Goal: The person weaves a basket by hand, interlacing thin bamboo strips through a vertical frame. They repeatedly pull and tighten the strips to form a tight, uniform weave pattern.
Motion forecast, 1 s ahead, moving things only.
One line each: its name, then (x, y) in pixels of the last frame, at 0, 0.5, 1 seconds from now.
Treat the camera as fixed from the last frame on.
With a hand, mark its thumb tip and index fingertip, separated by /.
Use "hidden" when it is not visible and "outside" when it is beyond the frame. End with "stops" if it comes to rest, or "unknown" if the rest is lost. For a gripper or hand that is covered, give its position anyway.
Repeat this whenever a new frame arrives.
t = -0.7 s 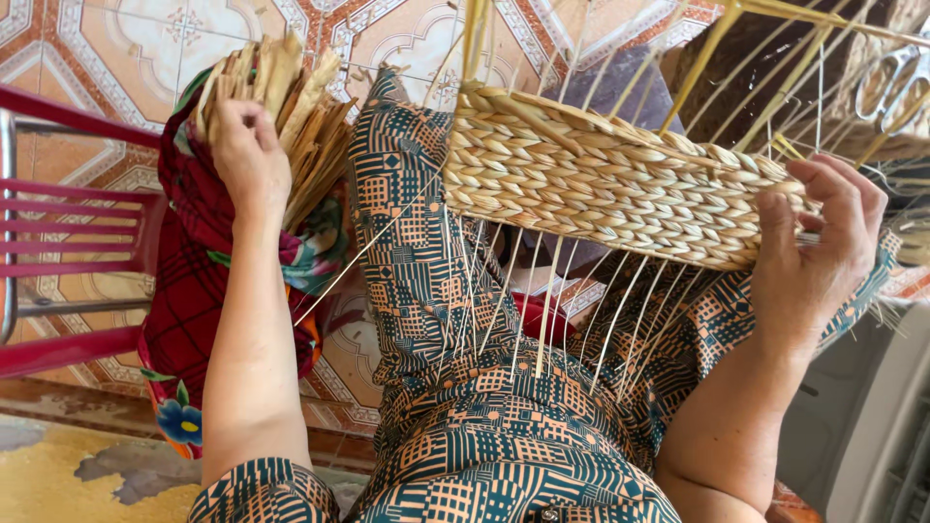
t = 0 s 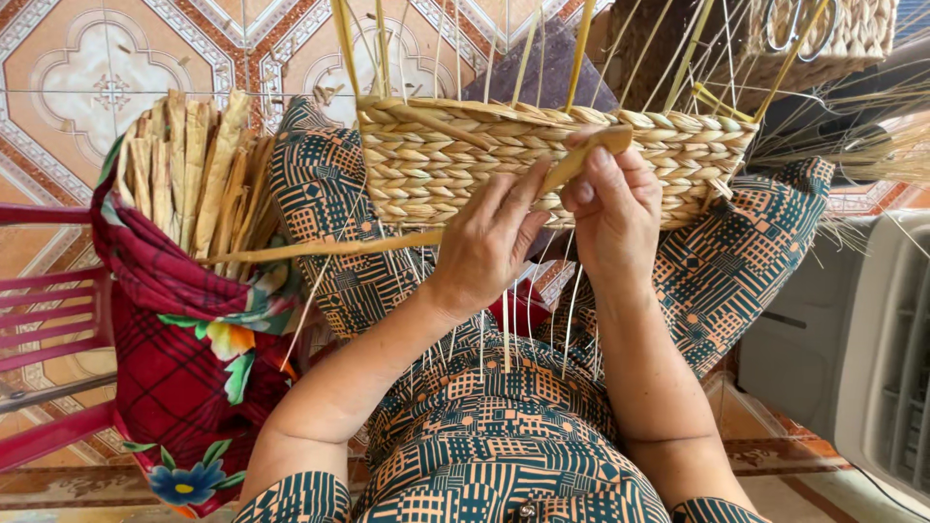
long flat dried fiber strip: (421, 238) (395, 225) (370, 315)
left hand: (547, 213)/(542, 151) (548, 246)/(546, 247) (526, 438)/(511, 426)
right hand: (602, 158)/(584, 143) (570, 271)/(590, 222) (601, 472)/(654, 452)

